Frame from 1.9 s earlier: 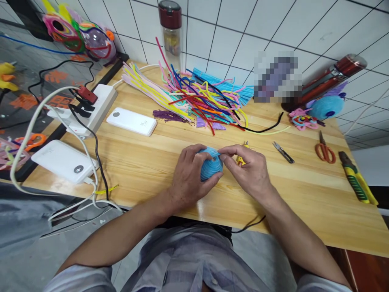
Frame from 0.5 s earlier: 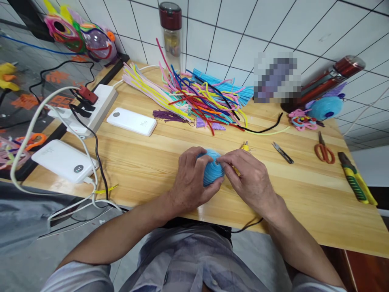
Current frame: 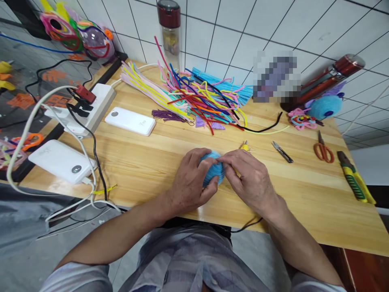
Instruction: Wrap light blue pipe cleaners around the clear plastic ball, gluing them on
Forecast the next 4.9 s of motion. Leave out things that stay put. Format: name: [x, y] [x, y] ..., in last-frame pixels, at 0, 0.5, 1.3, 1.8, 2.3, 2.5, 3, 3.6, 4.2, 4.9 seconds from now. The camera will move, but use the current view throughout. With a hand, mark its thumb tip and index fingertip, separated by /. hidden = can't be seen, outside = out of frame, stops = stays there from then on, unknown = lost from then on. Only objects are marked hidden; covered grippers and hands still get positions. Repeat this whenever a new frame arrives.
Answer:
left hand: [214, 177]/[218, 163] [215, 177]/[217, 165] [218, 176]/[213, 163] [215, 179]/[214, 163] [216, 178]/[216, 162] [216, 179]/[216, 162] [211, 169]/[212, 163] [209, 171]/[211, 166] [208, 170]/[211, 166] [210, 170]/[208, 164]
right hand: [226, 163]/[214, 163] [226, 161]/[222, 161] [226, 167]/[217, 164] [221, 168]/[216, 163] [222, 166]/[216, 162] [222, 166]/[218, 162] [220, 167]/[218, 165] [219, 173]/[213, 166] [219, 172]/[213, 169] [218, 174]/[212, 170]

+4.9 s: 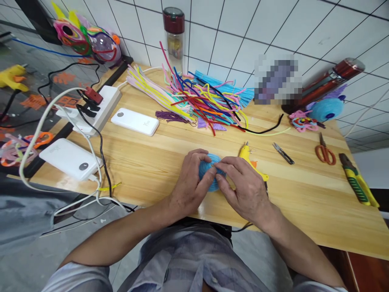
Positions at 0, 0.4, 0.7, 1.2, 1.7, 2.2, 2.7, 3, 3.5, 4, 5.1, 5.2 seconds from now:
ball wrapped in light blue pipe cleaners: [210, 172] [208, 175] [206, 177] [208, 180] [207, 181] [208, 180] [208, 181] [207, 182] [212, 163] [219, 153] [216, 158] [216, 159]
left hand: [211, 169]/[210, 163] [206, 166]/[204, 159] [208, 168]/[204, 161] [206, 170]/[206, 165] [206, 171]/[205, 167] [211, 170]/[206, 165] [210, 171]/[205, 166] [207, 174]/[201, 164] [205, 151]/[206, 144] [195, 125]/[199, 130] [220, 160]/[218, 146] [220, 159]/[217, 146]
right hand: [219, 173]/[214, 169] [215, 176]/[212, 168] [216, 180]/[210, 170] [217, 186]/[211, 173] [216, 188]/[212, 176] [215, 187]/[213, 175] [211, 192]/[212, 176] [204, 196]/[212, 177] [209, 178]/[215, 161] [214, 167]/[226, 150] [213, 170]/[219, 155] [213, 170]/[219, 154]

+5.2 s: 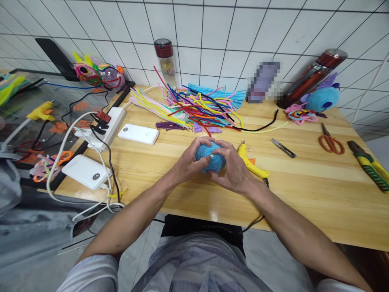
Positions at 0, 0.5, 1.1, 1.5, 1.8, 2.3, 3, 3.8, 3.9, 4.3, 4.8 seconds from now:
right hand: [210, 170]/[212, 153] [209, 169]/[212, 151] [209, 167]/[211, 152] [209, 168]/[210, 152] [211, 169]/[210, 153] [218, 161]/[217, 148] [219, 149]/[214, 150] [218, 149]/[219, 152] [217, 150]/[219, 153] [217, 152]/[219, 155] [218, 162]/[212, 152]

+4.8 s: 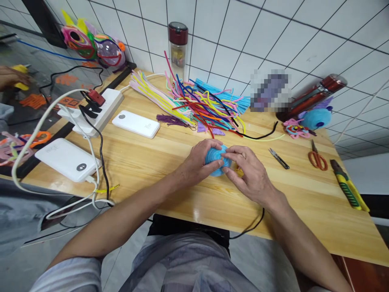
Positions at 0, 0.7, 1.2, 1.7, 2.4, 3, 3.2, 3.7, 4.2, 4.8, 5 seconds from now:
left hand: [223, 163]/[220, 151] [218, 160]/[220, 151] [218, 160]/[220, 151] [219, 159]/[221, 150] [218, 159]/[220, 151] [218, 159]/[221, 152] [218, 159]/[220, 151] [216, 158]/[220, 152] [217, 156]/[219, 151] [214, 157]/[218, 158] [215, 157]/[219, 158]
right hand: [224, 167]/[220, 156] [227, 161]/[221, 157] [225, 158]/[220, 157] [225, 158]/[221, 157] [224, 159]/[220, 157] [224, 159]/[219, 157] [223, 159]/[219, 157] [221, 159]/[218, 156] [222, 159]/[217, 157] [220, 164]/[220, 155] [220, 164]/[221, 154]

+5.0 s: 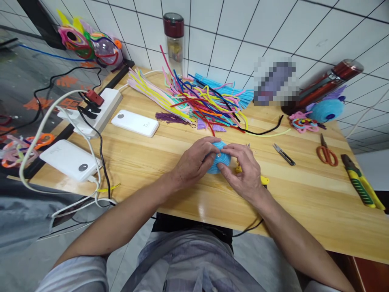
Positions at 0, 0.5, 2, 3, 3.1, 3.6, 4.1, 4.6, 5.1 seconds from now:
left hand: [215, 155]/[218, 156] [215, 153]/[214, 146] [214, 151]/[214, 147] [214, 157]/[215, 149] [214, 157]/[215, 149] [214, 152]/[214, 149] [213, 148]/[215, 146] [214, 144]/[213, 145] [217, 158]/[215, 145]
right hand: [220, 162]/[220, 151] [214, 165]/[221, 151] [213, 165]/[218, 152] [215, 167]/[215, 156] [215, 167]/[213, 156] [215, 166]/[213, 156] [215, 168]/[214, 156] [216, 167]/[222, 147] [215, 167]/[223, 147]

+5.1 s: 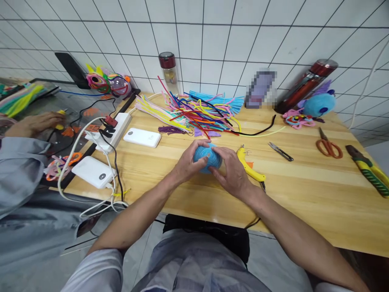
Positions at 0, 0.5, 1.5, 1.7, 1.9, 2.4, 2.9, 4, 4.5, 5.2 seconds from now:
ball wrapped in light blue pipe cleaners: [207, 159] [207, 158] [206, 157] [207, 157] [207, 158] [209, 154] [208, 151] [207, 159] [210, 153] [211, 150]
left hand: [209, 158]/[208, 147] [207, 157]/[208, 147] [207, 156]/[208, 149] [207, 156]/[209, 149] [207, 156]/[209, 149] [208, 161]/[213, 149] [207, 160]/[210, 144] [209, 152]/[208, 142] [219, 163]/[207, 135] [202, 147]/[206, 132]
right hand: [210, 167]/[212, 147] [209, 166]/[210, 148] [211, 165]/[206, 156] [211, 166]/[205, 157] [211, 165]/[206, 156] [214, 165]/[210, 153] [213, 167]/[209, 154] [204, 174]/[213, 144] [208, 167]/[224, 141] [215, 162]/[223, 135]

